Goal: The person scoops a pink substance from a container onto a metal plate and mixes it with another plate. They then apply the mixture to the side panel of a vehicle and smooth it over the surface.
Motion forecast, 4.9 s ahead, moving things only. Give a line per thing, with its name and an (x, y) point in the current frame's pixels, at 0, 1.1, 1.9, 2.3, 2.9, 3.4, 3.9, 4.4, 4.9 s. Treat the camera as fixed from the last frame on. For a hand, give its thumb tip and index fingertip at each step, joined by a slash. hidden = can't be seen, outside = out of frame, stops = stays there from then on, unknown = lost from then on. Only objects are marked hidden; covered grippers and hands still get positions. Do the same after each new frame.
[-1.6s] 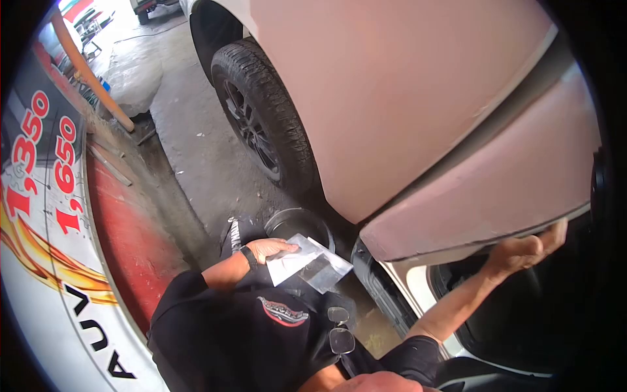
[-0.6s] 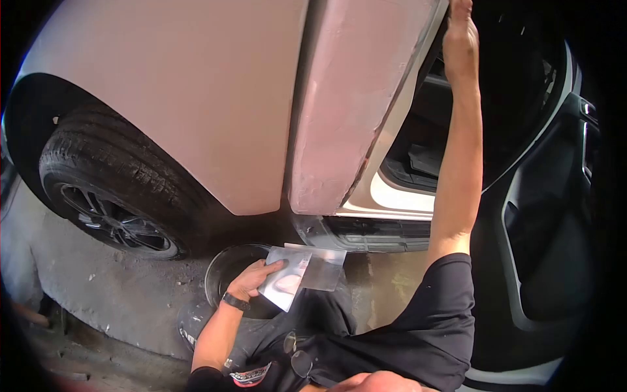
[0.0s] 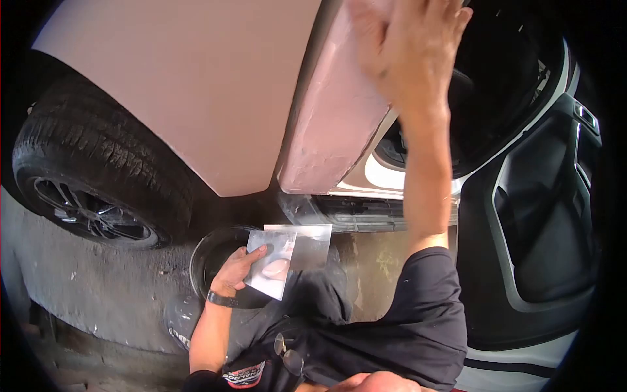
metal plate with pink filler blob: (269, 263) (268, 261) (266, 262) (262, 262) (313, 261) (302, 246) (281, 246) (279, 249) (297, 240)
plain metal spreader plate: (310, 246) (306, 245) (302, 247) (296, 244) (343, 227) (416, 208) (374, 217) (376, 218) (378, 229)
left hand: (265, 247)/(271, 248) (263, 247)/(270, 245) (262, 248)/(269, 246) (254, 249)/(261, 246) (305, 246)/(313, 244) (293, 227)/(306, 228) (266, 224)/(283, 226) (269, 228)/(284, 231) (282, 212)/(294, 220)
right hand: outside (350, 50)/outside (334, 209)/(360, 173) (362, 195)/(388, 164) (357, 236)/(344, 233) (417, 218)/(421, 204) (376, 235)/(367, 219) (385, 234)/(372, 215) (374, 252)/(368, 244)

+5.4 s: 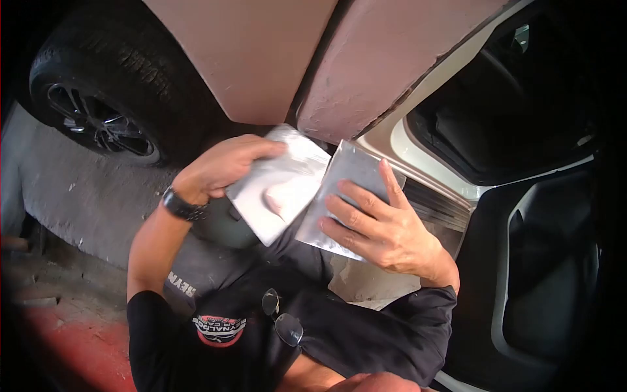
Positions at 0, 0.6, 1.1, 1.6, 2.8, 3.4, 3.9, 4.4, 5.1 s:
metal plate with pink filler blob: (279, 184) (265, 202) (261, 195) stops
plain metal spreader plate: (351, 201) (519, 127) (476, 69) (484, 2) (484, 62) (450, 10) (477, 67) (473, 34) (454, 23)
left hand: (279, 144)/(289, 158) (258, 179)/(270, 188) (252, 171)/(265, 178) stops
right hand: (352, 239)/(331, 220) (484, 162)/(499, 125) (457, 112)/(433, 66) (483, 52)/(435, 0) (471, 103)/(448, 65) (429, 59)/(391, 15) (460, 105)/(440, 72) (448, 84)/(421, 39) (434, 70)/(402, 26)

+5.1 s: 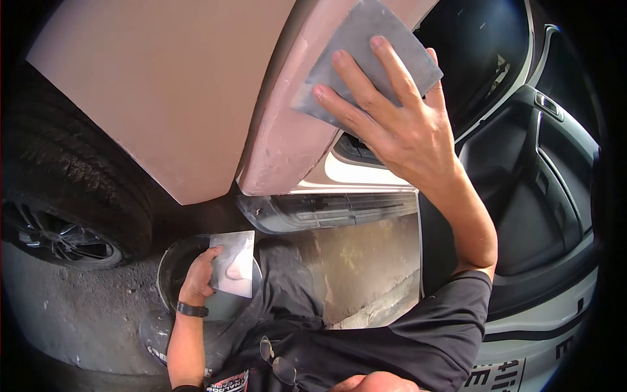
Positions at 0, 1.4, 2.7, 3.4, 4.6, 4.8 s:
metal plate with pink filler blob: (231, 263) (233, 262) (231, 261) (232, 261) (211, 179) (223, 258)
plain metal spreader plate: (366, 71) (391, 22) (394, 28) (424, 86) (359, 154) (458, 34)
left hand: (218, 248)/(230, 248) (218, 247)/(230, 248) (217, 246)/(230, 247) (218, 247)/(231, 247) (148, 157)/(180, 141) (193, 232)/(205, 234)
right hand: (356, 116)/(325, 90) (386, 83)/(342, 23) (376, 89)/(350, 39) (416, 121)/(395, 97) (370, 202)/(333, 193) (457, 75)/(427, 36)

